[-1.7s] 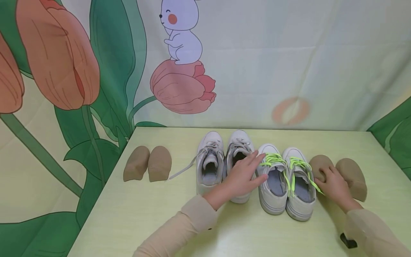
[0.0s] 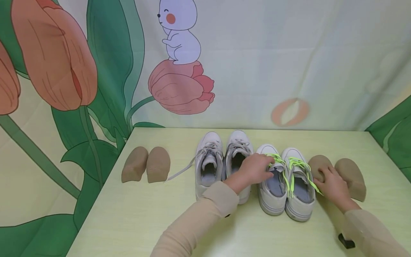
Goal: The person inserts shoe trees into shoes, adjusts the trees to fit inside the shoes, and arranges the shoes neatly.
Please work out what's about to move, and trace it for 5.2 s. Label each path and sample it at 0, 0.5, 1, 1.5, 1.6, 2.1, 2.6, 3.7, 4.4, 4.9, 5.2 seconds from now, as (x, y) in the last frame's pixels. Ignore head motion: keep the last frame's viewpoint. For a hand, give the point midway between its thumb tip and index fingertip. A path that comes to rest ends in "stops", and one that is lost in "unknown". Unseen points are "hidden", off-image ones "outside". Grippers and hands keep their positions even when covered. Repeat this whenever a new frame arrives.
brown shoe tree: (322, 174) (322, 174) (322, 174) (324, 174) (324, 174) (325, 173) (327, 170) (325, 168) (318, 170) (312, 174) (307, 175)
right hand: (299, 169) (299, 169) (300, 169) (300, 169) (300, 168) (303, 167) (306, 165) (306, 164) (303, 166) (297, 169) (294, 170)

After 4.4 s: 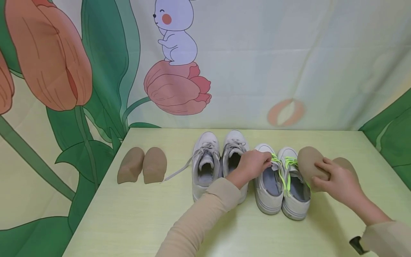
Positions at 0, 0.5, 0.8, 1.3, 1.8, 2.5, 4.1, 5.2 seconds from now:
brown shoe tree: (313, 168) (306, 173) (302, 174) (297, 181) (292, 186) (284, 191) (278, 187) (276, 185)
right hand: (298, 165) (292, 168) (289, 169) (284, 176) (281, 181) (274, 186) (267, 181) (262, 173)

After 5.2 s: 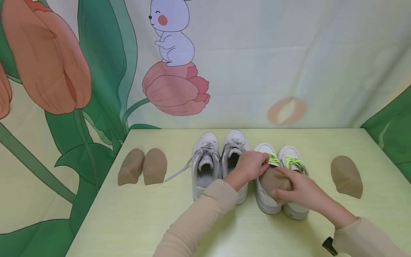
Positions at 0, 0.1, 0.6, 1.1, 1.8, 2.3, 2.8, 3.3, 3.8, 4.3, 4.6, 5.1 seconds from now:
brown shoe tree: (275, 184) (276, 184) (276, 184) (274, 183) (273, 181) (274, 180) (273, 179) (271, 178) stops

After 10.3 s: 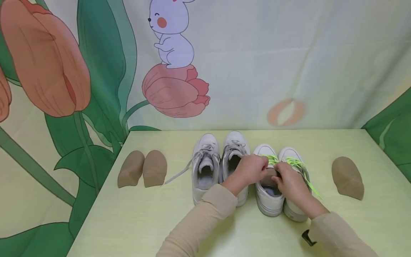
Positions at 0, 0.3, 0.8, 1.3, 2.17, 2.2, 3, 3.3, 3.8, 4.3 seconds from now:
brown shoe tree: (270, 177) (270, 176) (270, 174) (270, 176) (269, 174) (269, 174) (271, 171) stops

